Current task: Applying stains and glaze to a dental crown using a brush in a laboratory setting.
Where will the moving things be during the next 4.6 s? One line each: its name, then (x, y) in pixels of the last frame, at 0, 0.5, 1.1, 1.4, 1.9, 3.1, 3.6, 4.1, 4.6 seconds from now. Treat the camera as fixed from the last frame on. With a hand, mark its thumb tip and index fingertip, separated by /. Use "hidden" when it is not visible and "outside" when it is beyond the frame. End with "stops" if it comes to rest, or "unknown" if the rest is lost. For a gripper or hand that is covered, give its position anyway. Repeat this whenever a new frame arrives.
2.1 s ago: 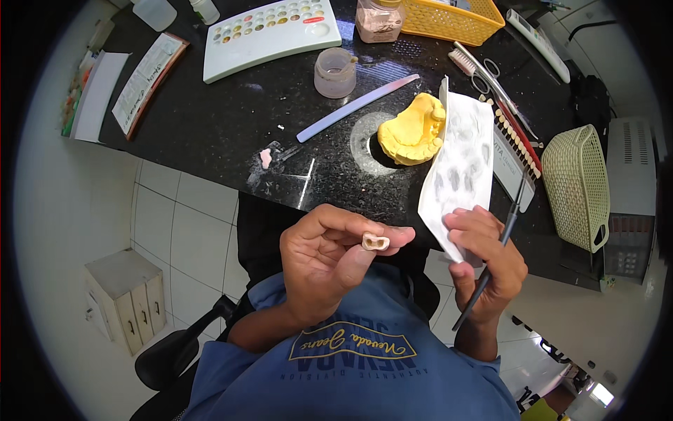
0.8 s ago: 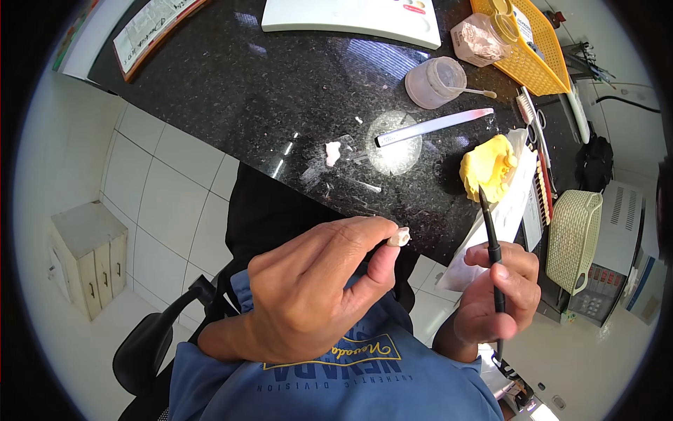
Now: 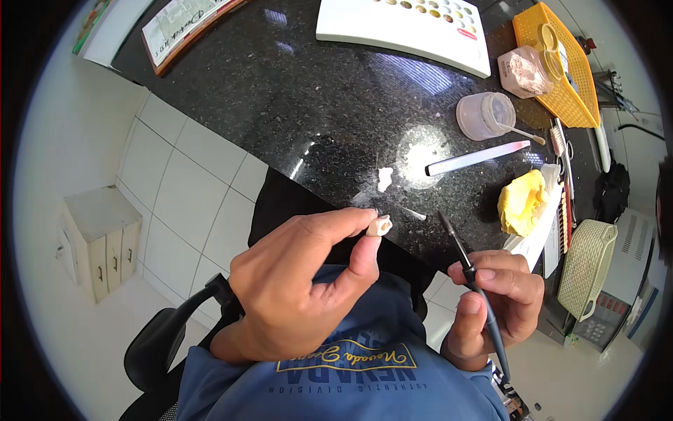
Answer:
small ceramic dental crown: (381, 225) (388, 222) (399, 131) (350, 168) (352, 176) (344, 176) stops
dark-handled dental brush: (478, 293) (484, 277) (473, 276) (454, 275) (445, 265) (451, 264) (425, 266) (423, 265) (432, 259)
left hand: (361, 233)/(361, 214) (374, 223)/(369, 212) (354, 134)/(360, 127) (314, 159)/(326, 155) (329, 178)/(341, 170) (329, 176)/(339, 169) (333, 185)/(337, 176) (334, 181)/(343, 174) (345, 184)/(354, 176)
right hand: (457, 288)/(481, 269) (462, 285)/(480, 262) (453, 272)/(469, 249) (428, 259)/(453, 248) (421, 262)/(448, 255) (439, 289)/(457, 266) (410, 280)/(440, 268) (406, 278)/(434, 264) (432, 276)/(455, 253)

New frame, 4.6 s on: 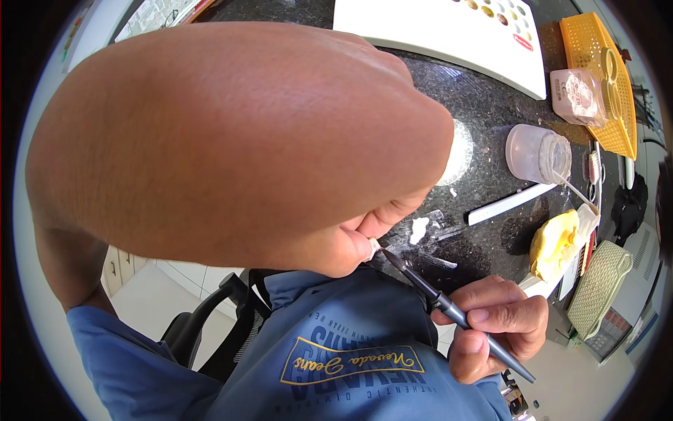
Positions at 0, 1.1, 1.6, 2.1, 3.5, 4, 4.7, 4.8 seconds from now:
left hand: (376, 253)/(387, 242) (371, 253)/(382, 242) (370, 248)/(382, 240) (371, 252)/(377, 242) (376, 251)/(382, 238) (378, 253)/(382, 243) (391, 257)/(392, 243) (383, 254)/(384, 241)

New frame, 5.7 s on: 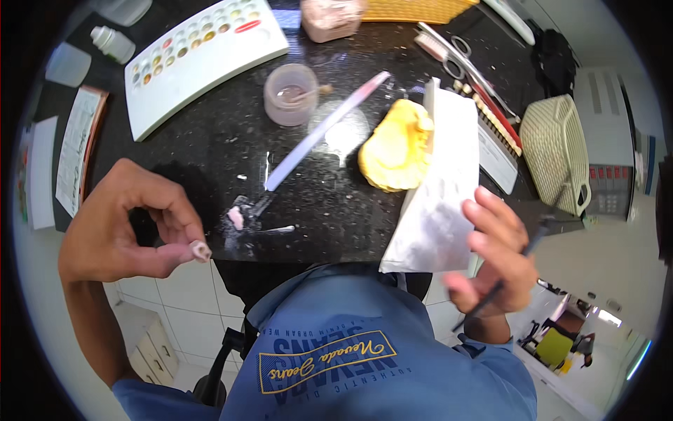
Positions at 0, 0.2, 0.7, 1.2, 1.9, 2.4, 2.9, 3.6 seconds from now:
small ceramic dental crown: (201, 250) (227, 283) (396, 265) (409, 264) (388, 272) (391, 218) (433, 246) (463, 230)
dark-handled dental brush: (510, 272) (480, 258) (530, 295) (511, 269) (548, 266) (543, 253) (503, 199) (503, 199)
white paper tissue: (440, 187) (439, 180) (458, 178) (447, 197) (454, 179) stops
left hand: (190, 257)/(191, 246) (220, 290)/(221, 270) (380, 271)/(383, 258) (395, 273)/(390, 258) (376, 282)/(375, 264) (371, 241)/(377, 211) (409, 271)/(421, 233) (456, 249)/(471, 219)
right hand: (432, 272)/(472, 233) (397, 283)/(404, 241) (448, 256)/(457, 236) (437, 279)/(428, 252) (455, 252)/(466, 232) (473, 227)/(483, 182) (478, 170)/(479, 135) (463, 223)/(481, 196)

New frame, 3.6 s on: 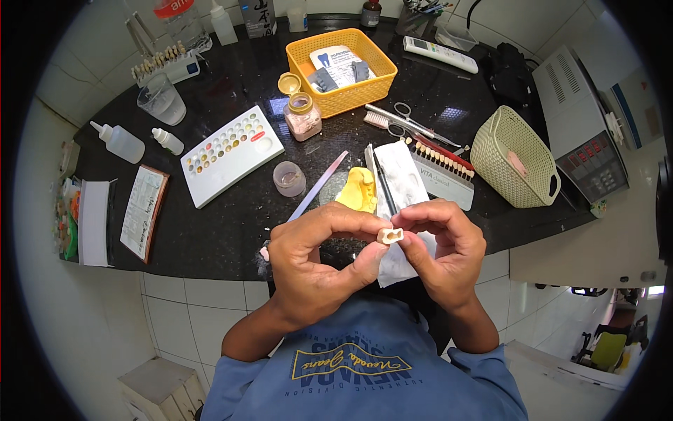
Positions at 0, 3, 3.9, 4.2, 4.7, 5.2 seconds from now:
small ceramic dental crown: (390, 236) (221, 267) (237, 268) stops
dark-handled dental brush: (386, 189) (453, 243) (306, 281) stops
left hand: (381, 246)/(379, 224) (215, 269)/(220, 260) (229, 268)/(230, 260) (232, 272)/(232, 262) stops
right hand: (399, 234)/(406, 214) (452, 212)/(463, 211) (308, 284)/(311, 271) (313, 283)/(318, 275) stops

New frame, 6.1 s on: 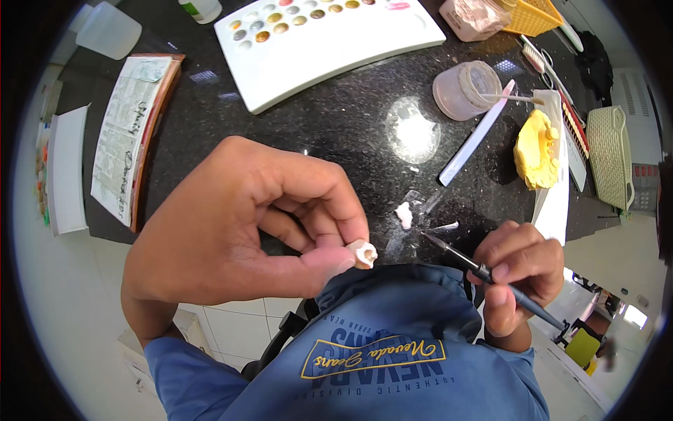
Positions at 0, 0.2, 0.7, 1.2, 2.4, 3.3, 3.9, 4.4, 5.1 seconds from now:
small ceramic dental crown: (363, 254) (364, 254) (373, 246) (366, 251) (363, 254) (366, 253) (367, 253) (368, 253) (343, 234)
dark-handled dental brush: (490, 277) (476, 287) (479, 288) (467, 297) (457, 301) (456, 300) (455, 301) (456, 301) (653, 167)
left hand: (341, 266)/(347, 244) (341, 266)/(349, 243) (341, 258)/(355, 240) (338, 255)/(351, 236) (336, 257)/(352, 238) (334, 260)/(350, 241) (334, 261)/(350, 241) (338, 261)/(354, 240) (328, 237)/(336, 222)
right hand: (475, 287)/(491, 272) (461, 303)/(480, 294) (461, 295)/(487, 291) (449, 303)/(477, 298) (438, 305)/(468, 297) (437, 309)/(468, 300) (431, 307)/(464, 296) (430, 308)/(463, 298) (653, 164)/(648, 139)

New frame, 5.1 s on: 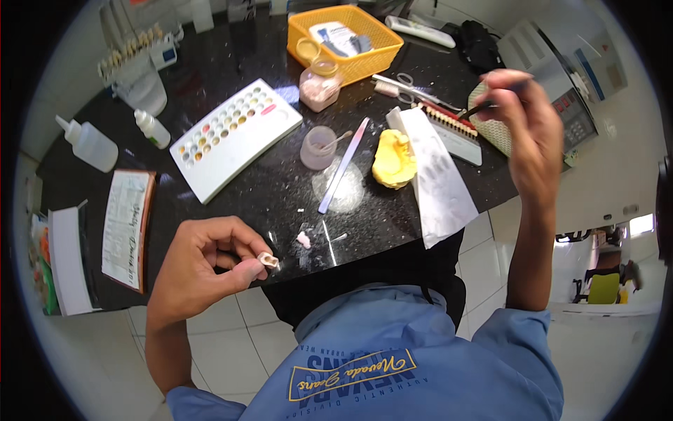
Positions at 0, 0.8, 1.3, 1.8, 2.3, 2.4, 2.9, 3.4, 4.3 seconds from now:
small ceramic dental crown: (268, 260) (381, 257) (458, 216) (458, 217) (458, 217) (459, 214) (482, 186) (502, 192) (505, 190)
dark-handled dental brush: (494, 99) (394, 96) stops
white paper tissue: (436, 179) (436, 179) (418, 169) (435, 178) (426, 171) (429, 172) (442, 156) stops
left hand: (259, 263)/(263, 254) (383, 265)/(373, 242) (454, 224)/(455, 210) (452, 223)/(452, 213) (454, 222)/(451, 209) (454, 222)/(451, 209) (481, 197)/(476, 182) (498, 204)/(497, 183) (496, 195)/(504, 173)
right hand: (500, 96)/(489, 81) (467, 197)/(472, 182) (457, 196)/(465, 191) (476, 204)/(484, 188) (475, 209)/(482, 192) (479, 200)/(486, 181) (497, 202)/(505, 163) (504, 199)/(518, 162) (506, 193)/(517, 160)

